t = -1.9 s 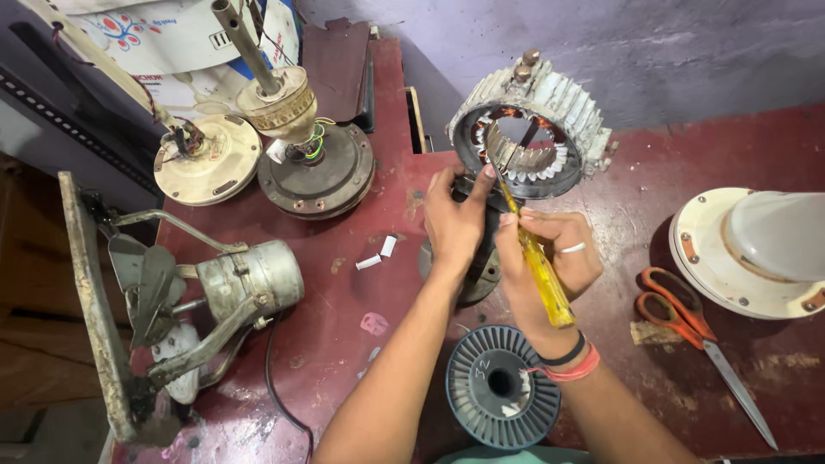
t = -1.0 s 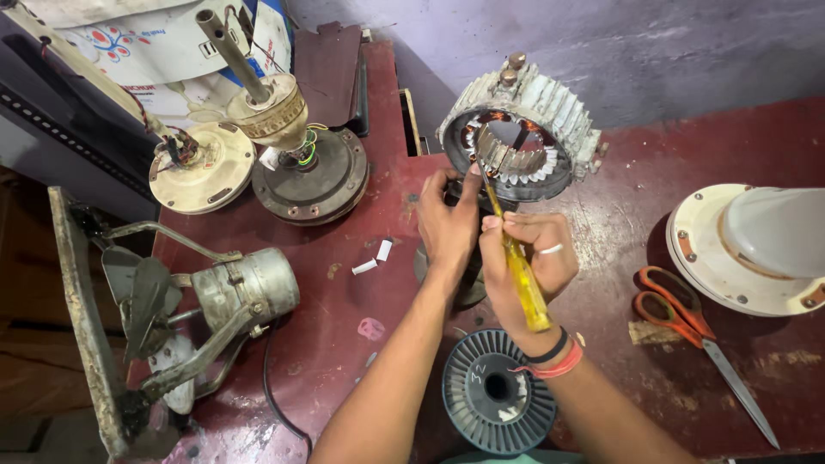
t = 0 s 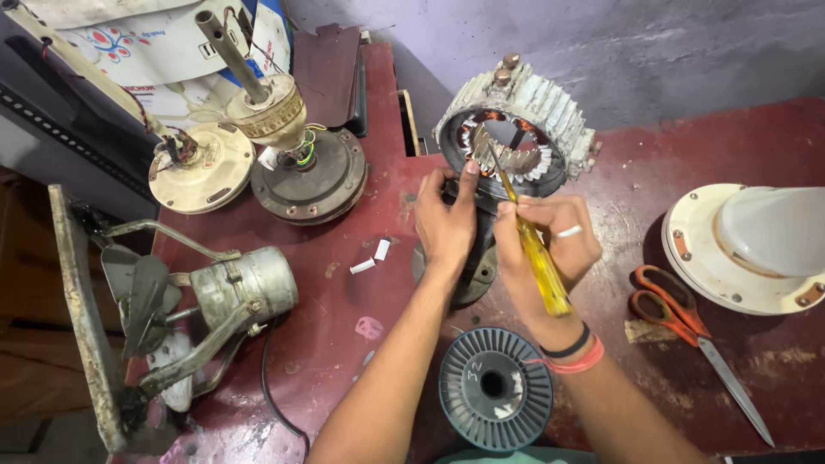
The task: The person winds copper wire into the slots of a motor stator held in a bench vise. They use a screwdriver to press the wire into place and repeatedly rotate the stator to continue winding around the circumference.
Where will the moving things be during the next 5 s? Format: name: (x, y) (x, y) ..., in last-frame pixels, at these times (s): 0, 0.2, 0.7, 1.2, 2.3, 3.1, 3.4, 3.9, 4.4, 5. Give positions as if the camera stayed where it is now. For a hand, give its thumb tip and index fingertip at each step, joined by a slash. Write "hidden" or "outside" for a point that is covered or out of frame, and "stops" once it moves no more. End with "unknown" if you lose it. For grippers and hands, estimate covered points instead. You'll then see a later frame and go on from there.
yellow-handled screwdriver: (528, 238) (521, 223) (497, 184) (471, 221) (444, 249) (431, 258) (451, 284) (474, 270) (469, 246) (460, 241)
dark metal bench vise: (476, 250) (475, 248) (472, 248) (472, 244) (461, 250) (457, 256) (462, 260) (466, 260) (464, 261) (459, 276)
right hand: (506, 205)/(523, 211) (502, 195)/(519, 201) (493, 178)/(506, 176) (495, 234)/(511, 236) (478, 239)/(488, 246) (470, 235)/(470, 214) (479, 239)/(479, 220) (484, 213)/(490, 199) (484, 208)/(489, 195) (473, 207)/(477, 200)

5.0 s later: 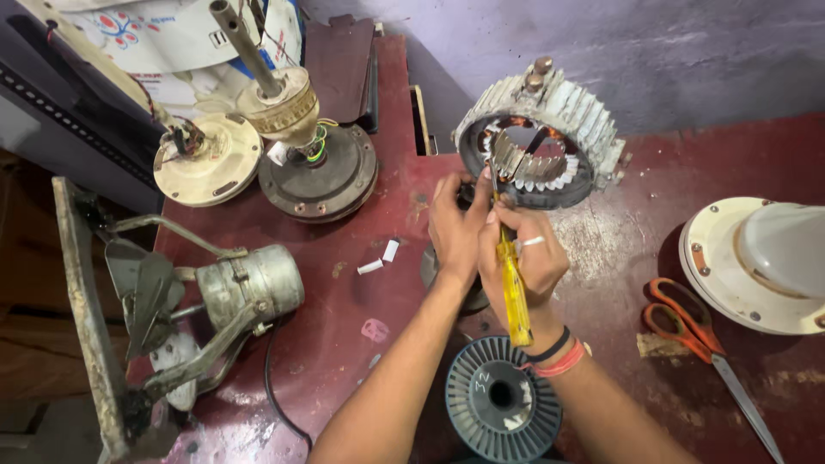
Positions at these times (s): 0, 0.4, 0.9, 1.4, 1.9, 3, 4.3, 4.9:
yellow-handled screwdriver: (509, 264) (516, 257) (509, 264) (682, 317) (593, 343) stops
ribbed motor stator with copper windings: (538, 137) (538, 136) (538, 134) (537, 131) (549, 145) (505, 171) (508, 157) (516, 133)
dark metal bench vise: (473, 286) (475, 291) (474, 296) (493, 251) (490, 240) (519, 237) (508, 244) (521, 229)
left hand: (487, 176)/(474, 188) (489, 174)/(475, 186) (490, 176)/(475, 189) (493, 171)/(472, 185) (508, 164)/(497, 180) (501, 148)/(508, 149) (495, 232)/(467, 196) (501, 202)/(480, 177)
right hand: (494, 216)/(500, 209) (500, 212)/(505, 204) (494, 214)/(501, 213) (639, 304)/(650, 331) (630, 270)/(649, 271) (569, 263)/(583, 258) (517, 274)/(536, 203) (519, 242)/(532, 182)

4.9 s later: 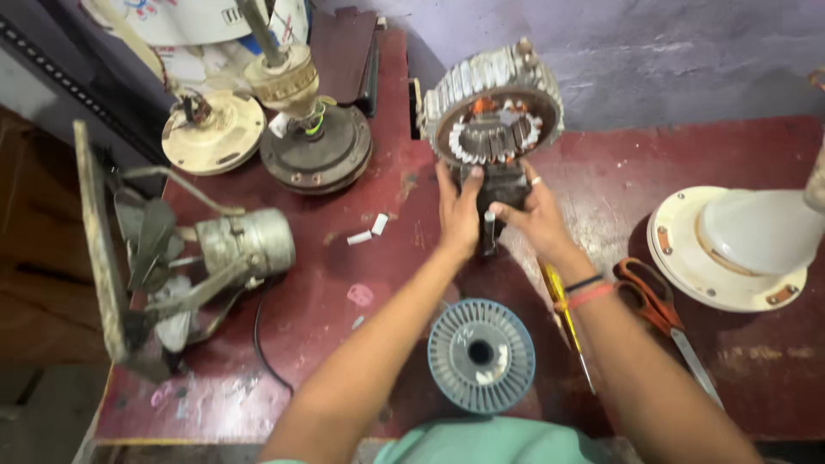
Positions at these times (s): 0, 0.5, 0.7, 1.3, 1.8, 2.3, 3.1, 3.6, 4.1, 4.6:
dark metal bench vise: (494, 200) (481, 197) (481, 195) (478, 190) (484, 191) (476, 185) (482, 193) (488, 194) (483, 209) (483, 209)
left hand: (475, 171)/(459, 151) (518, 221)/(500, 169) (509, 216)/(497, 171) (502, 212)/(495, 173) (517, 201)/(495, 186) (520, 181)/(510, 189) (507, 213)/(499, 169) (501, 206)/(493, 179) (415, 283)/(405, 262) (457, 308)/(446, 291)
right hand: (492, 210)/(506, 158) (511, 159)/(546, 77) (500, 165)/(514, 97) (504, 166)/(510, 108) (508, 169)/(509, 117) (516, 162)/(504, 119) (501, 167)/(504, 119) (501, 171)/(503, 120) (557, 265)/(559, 255) (503, 330)/(510, 328)

